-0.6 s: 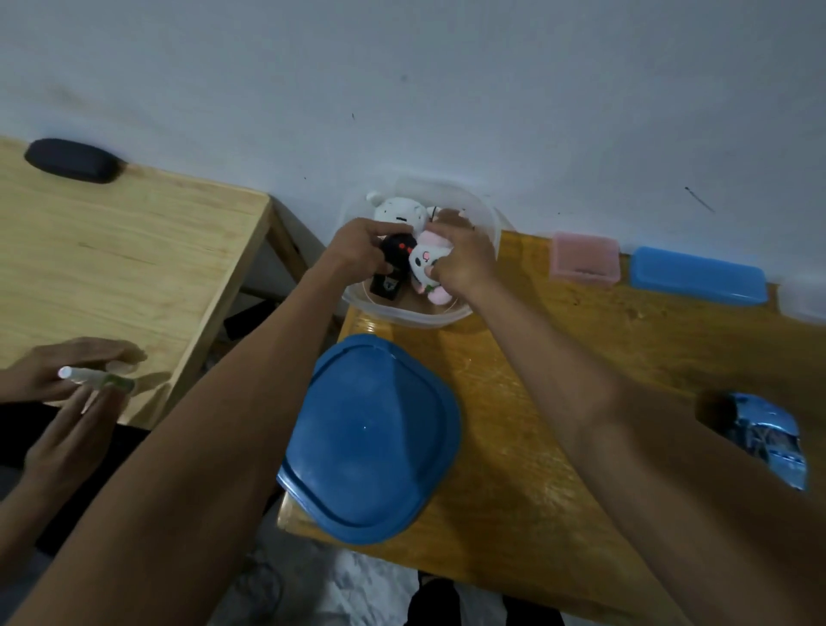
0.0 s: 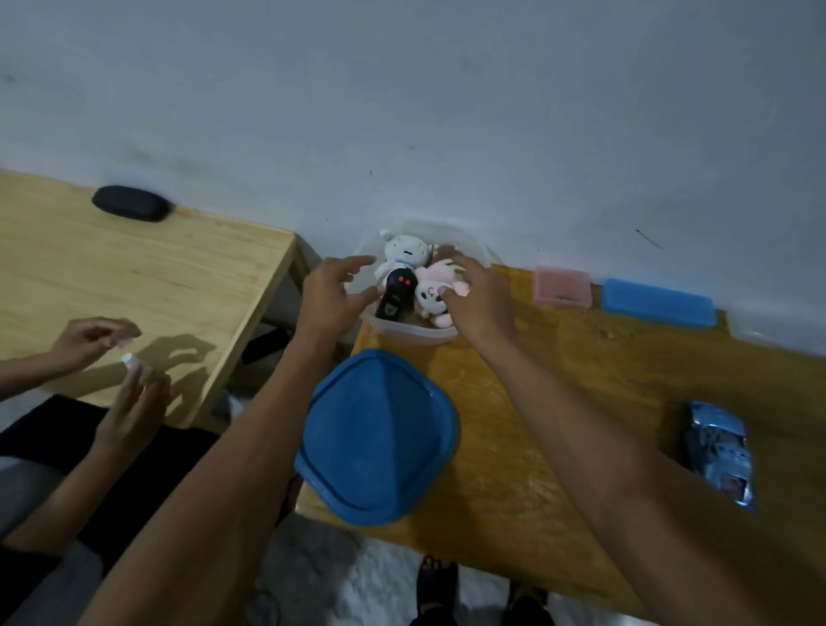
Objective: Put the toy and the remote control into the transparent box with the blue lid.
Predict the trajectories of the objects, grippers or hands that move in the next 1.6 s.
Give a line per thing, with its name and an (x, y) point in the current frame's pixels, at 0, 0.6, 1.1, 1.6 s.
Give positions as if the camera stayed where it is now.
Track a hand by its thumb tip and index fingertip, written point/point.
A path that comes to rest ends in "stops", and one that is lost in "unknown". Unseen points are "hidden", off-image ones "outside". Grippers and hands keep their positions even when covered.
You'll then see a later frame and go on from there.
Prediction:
blue plastic lid: (376, 436) (375, 435) (396, 415) (423, 295)
left hand: (383, 290)/(372, 261) (360, 409)/(348, 368) (376, 420)/(352, 350) (404, 301)/(367, 249)
right hand: (443, 289)/(447, 258) (438, 428)/(448, 405) (430, 417)/(476, 360) (452, 289)/(496, 250)

